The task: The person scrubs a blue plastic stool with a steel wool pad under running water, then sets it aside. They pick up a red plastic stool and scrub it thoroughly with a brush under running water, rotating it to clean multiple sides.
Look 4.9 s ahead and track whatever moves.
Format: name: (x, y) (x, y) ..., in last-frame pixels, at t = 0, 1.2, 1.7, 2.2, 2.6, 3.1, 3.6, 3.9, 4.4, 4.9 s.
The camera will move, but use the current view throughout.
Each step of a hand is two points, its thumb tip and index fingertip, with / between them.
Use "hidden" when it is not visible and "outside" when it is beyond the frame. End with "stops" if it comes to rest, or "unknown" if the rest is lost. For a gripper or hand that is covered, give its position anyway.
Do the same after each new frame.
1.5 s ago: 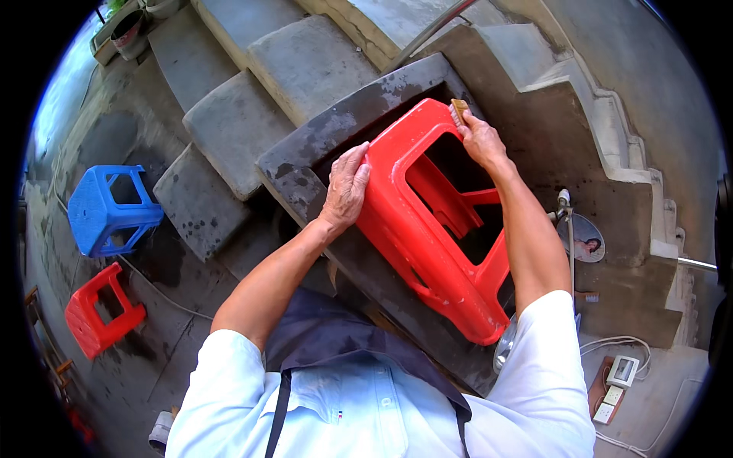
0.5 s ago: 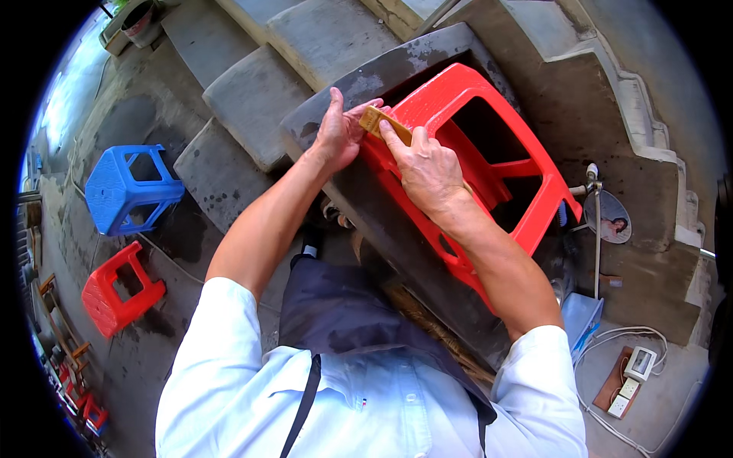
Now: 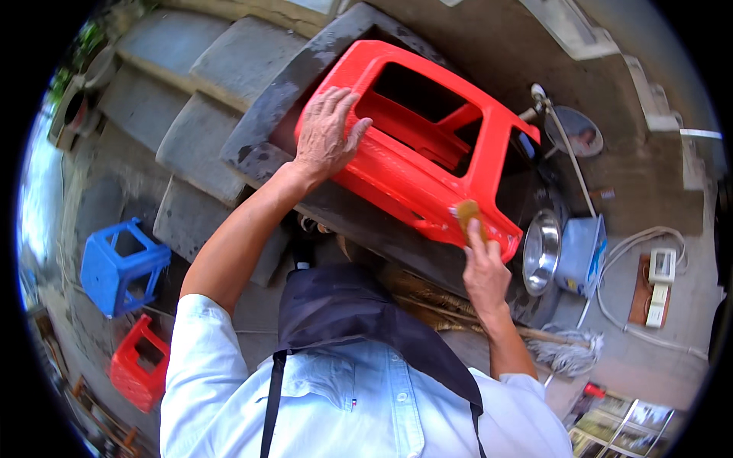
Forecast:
wooden scrub brush: (471, 223) (470, 241) (490, 251) (503, 235) (512, 234) (484, 222) (502, 230) (427, 239) (480, 281) (443, 232)
left hand: (366, 121)/(356, 94) (351, 116)/(355, 106) (351, 115)/(354, 107) (360, 120)/(360, 111) (367, 123)/(360, 117) (374, 120)/(365, 115) (369, 122)/(360, 117) (371, 123)/(367, 117) (371, 124)/(365, 122) (363, 126)/(365, 116)
right hand: (471, 251)/(474, 218) (449, 258)/(474, 247) (470, 257)/(498, 252) (489, 254)/(506, 233) (500, 256)/(516, 233) (472, 246)/(490, 219) (493, 251)/(506, 229) (437, 264)/(426, 236) (478, 302)/(483, 278) (458, 256)/(446, 230)

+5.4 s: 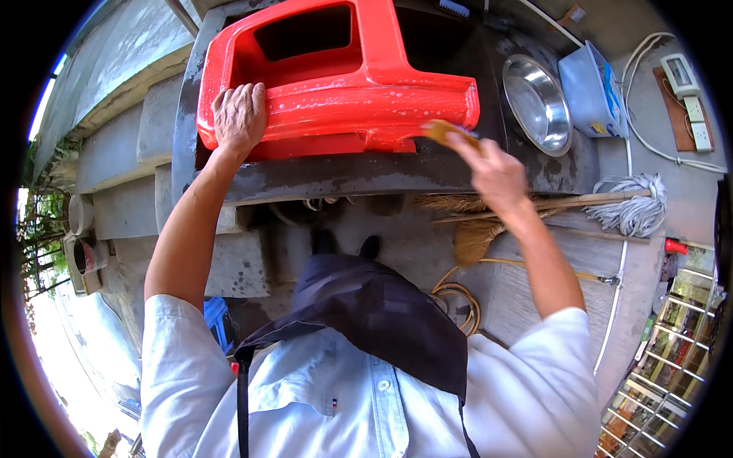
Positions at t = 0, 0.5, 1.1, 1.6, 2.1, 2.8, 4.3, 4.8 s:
red plastic stool: (330, 82) (336, 81) (334, 79) (329, 70) (322, 73) (329, 65) (344, 56) (350, 53)
wooden scrub brush: (452, 136) (452, 140) (404, 141) (502, 125) (457, 129) (471, 133) (423, 50) (470, 64)
left hand: (259, 93)/(257, 92) (256, 90)/(255, 88) (254, 94)/(254, 89) (280, 120)/(263, 125) (287, 171)/(253, 141) (307, 162)/(283, 156) (341, 111)/(351, 65) (341, 117)/(352, 64)
right hand: (479, 158)/(452, 135) (472, 162)/(454, 133) (428, 165)/(404, 137) (490, 140)/(504, 125) (449, 147)/(472, 116) (461, 149)/(486, 126) (426, 82)/(432, 50) (470, 89)/(480, 64)

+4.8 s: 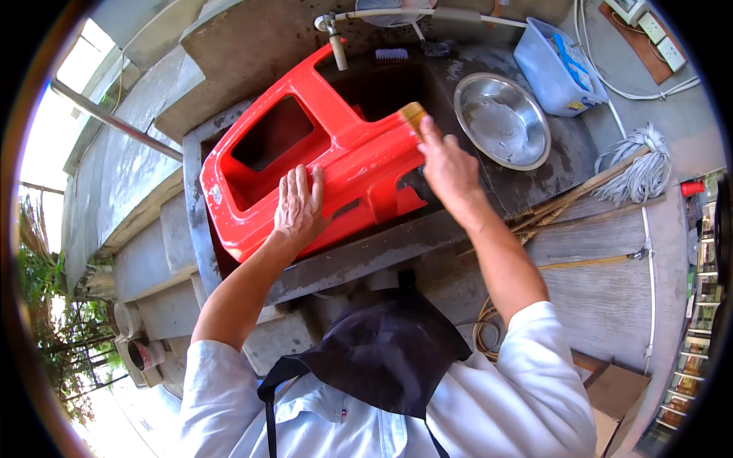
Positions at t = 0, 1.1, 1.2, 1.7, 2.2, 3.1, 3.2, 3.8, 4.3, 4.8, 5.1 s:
wooden scrub brush: (418, 123) (418, 129) (420, 107) (414, 97) (429, 155) (411, 179) (364, 210) (409, 176) (427, 151) (429, 164) (378, 194)
right hand: (427, 149)/(427, 118) (434, 148)/(427, 121) (436, 128)/(430, 101) (428, 123)/(424, 95) (410, 174)/(435, 153) (403, 174)/(426, 160) (362, 208)/(383, 192) (408, 169)/(430, 160) (416, 154)/(442, 132) (416, 174)/(436, 150) (393, 214)/(391, 181)

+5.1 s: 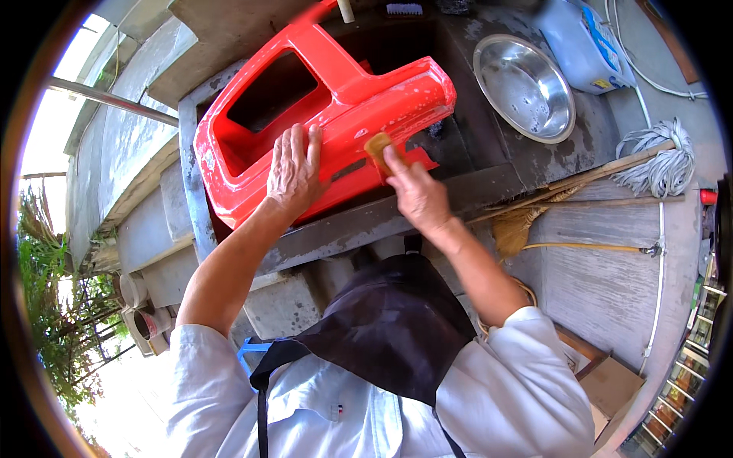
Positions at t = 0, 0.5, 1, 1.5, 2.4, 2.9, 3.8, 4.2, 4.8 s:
red plastic stool: (318, 120) (313, 126) (306, 128) (310, 126) (301, 135) (304, 126) (304, 136) (292, 149) (279, 156)
wooden scrub brush: (384, 156) (397, 144) (342, 168) (278, 210) (280, 153) (486, 102) (439, 38) (357, 131) (337, 90)
left hand: (324, 176)/(315, 127) (263, 177)/(248, 153) (225, 196)/(220, 181) (226, 192)/(221, 177) (223, 195)/(219, 184) (280, 201)/(231, 211) (206, 153)/(177, 149) (280, 182)/(268, 177) (288, 177)/(279, 188)
right hand: (400, 178)/(399, 143) (406, 165)/(388, 140) (377, 169)/(336, 164) (311, 203)/(270, 206) (303, 162)/(280, 143) (479, 95)/(478, 101) (412, 30)/(419, 42) (383, 146)/(350, 126) (369, 105)/(343, 85)

